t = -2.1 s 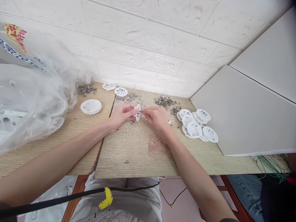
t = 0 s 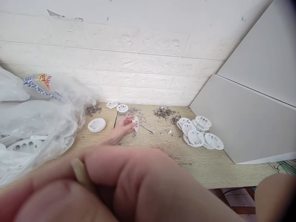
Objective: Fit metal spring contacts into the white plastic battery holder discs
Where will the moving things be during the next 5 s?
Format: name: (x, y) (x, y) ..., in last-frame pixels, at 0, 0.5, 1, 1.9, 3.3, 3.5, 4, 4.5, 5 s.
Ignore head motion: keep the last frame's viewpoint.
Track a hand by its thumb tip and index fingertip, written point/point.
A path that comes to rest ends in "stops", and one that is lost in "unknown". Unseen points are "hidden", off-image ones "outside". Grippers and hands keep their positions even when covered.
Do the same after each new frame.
white plastic battery holder disc: (136, 124) (137, 124) (136, 124) (139, 157) (136, 125) (136, 125) (135, 131) (128, 136) (127, 139)
left hand: (136, 123)/(135, 118) (136, 123)/(135, 117) (137, 123)/(135, 117) (145, 162)/(145, 149) (134, 121)/(132, 120) (134, 123)/(132, 122) (134, 127)/(132, 127) (130, 132)/(129, 133) (126, 136)/(126, 136)

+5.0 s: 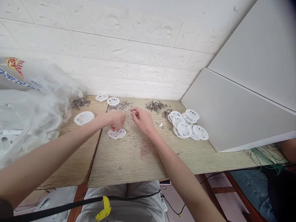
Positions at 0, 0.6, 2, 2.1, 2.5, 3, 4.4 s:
white plastic battery holder disc: (117, 133) (116, 139) (122, 115) (121, 115) (120, 113) (120, 112) (116, 132)
thin wooden stick tool: (133, 112) (132, 114) (129, 113) (128, 113) (128, 115) (128, 116) (132, 114)
left hand: (117, 130)/(116, 130) (119, 133)/(120, 133) (117, 116)/(117, 114) (117, 116)/(117, 114) (116, 112)/(116, 109) (117, 112)/(116, 110) (120, 128)/(120, 127)
right hand: (131, 112)/(130, 112) (131, 115)/(131, 118) (128, 116)/(126, 112) (127, 115)/(126, 114) (126, 116)/(125, 117) (127, 116)/(125, 115) (131, 114)/(129, 105)

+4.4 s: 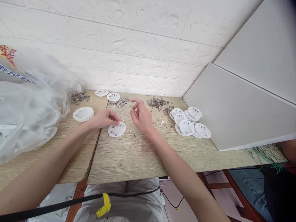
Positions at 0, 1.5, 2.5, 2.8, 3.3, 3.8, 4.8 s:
white plastic battery holder disc: (117, 129) (183, 104) (187, 116) stops
white plastic battery holder disc: (83, 113) (83, 113) hidden hidden hidden (92, 101) (111, 110)
thin wooden stick tool: (133, 110) (195, 99) hidden hidden hidden (152, 105) (136, 111)
small metal spring contact: hidden hidden hidden hidden hidden (150, 104) (133, 113)
left hand: (121, 124)/(121, 124) (108, 106)/(109, 102) (99, 108)/(89, 98) (101, 104)/(94, 93) (99, 104)/(94, 94) (102, 98)/(101, 99) (118, 107)/(115, 106)
right hand: (132, 110)/(130, 101) (189, 100)/(187, 99) (154, 107)/(154, 111) (153, 111)/(151, 115) (154, 107)/(153, 110) (152, 108)/(150, 110) (135, 113)/(134, 114)

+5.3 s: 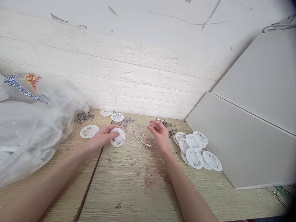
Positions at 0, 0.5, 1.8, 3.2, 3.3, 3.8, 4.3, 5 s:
white plastic battery holder disc: (117, 137) (122, 139) (127, 137) (124, 147) (124, 148) (125, 148) (127, 146) (123, 139)
small metal spring contact: (150, 125) (145, 127) (135, 134) (130, 140) (129, 140) (130, 141) (130, 137) (129, 136)
left hand: (124, 134)/(122, 131) (127, 134)/(124, 134) (127, 134)/(129, 129) (133, 138)/(131, 142) (133, 138)/(131, 142) (131, 139)/(131, 142) (133, 141)/(133, 140) (124, 136)/(127, 138)
right hand: (148, 126)/(150, 122) (144, 128)/(146, 124) (135, 136)/(134, 133) (128, 139)/(131, 137) (128, 140)/(131, 136) (127, 141)/(132, 138) (131, 136)/(132, 138) (129, 136)/(129, 136)

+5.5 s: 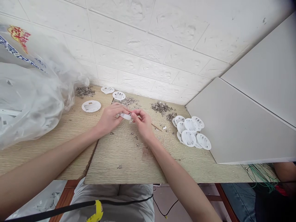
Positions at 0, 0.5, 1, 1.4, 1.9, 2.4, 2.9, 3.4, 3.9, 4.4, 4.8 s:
white plastic battery holder disc: (125, 115) (125, 116) (124, 115) (124, 115) (126, 113) (127, 119) (128, 120) (128, 121) stops
left hand: (126, 113)/(129, 116) (125, 113)/(129, 116) (123, 113)/(128, 116) (124, 112)/(128, 116) (127, 113)/(128, 112) (133, 117)/(131, 116) (133, 114)/(132, 117) stops

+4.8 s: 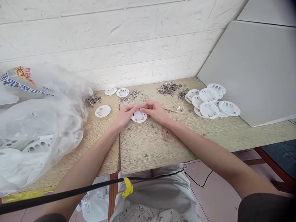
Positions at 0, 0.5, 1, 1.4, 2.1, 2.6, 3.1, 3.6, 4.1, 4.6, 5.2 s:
white plastic battery holder disc: (139, 115) (140, 116) (140, 115) (140, 115) (140, 114) (140, 113) (141, 114) (141, 114) (142, 114) (141, 117) (143, 106)
left hand: (142, 105)/(141, 112) (144, 108)/(143, 112) (143, 109)/(143, 112) (141, 107)/(142, 112) (141, 106)/(142, 111) (141, 106)/(142, 110) (142, 106)/(142, 111) (144, 106)/(143, 110) (145, 108)/(144, 110) (146, 108)/(145, 110) (141, 104)/(144, 101)
right hand: (140, 110)/(140, 110) (139, 110)/(141, 110) (140, 109)/(140, 109) (143, 108)/(143, 109) (141, 108)/(143, 108) (140, 107)/(141, 107) (143, 106)/(144, 108) (142, 107)/(143, 108) (142, 108)/(143, 108) (140, 110)/(143, 106) (145, 102)/(147, 100)

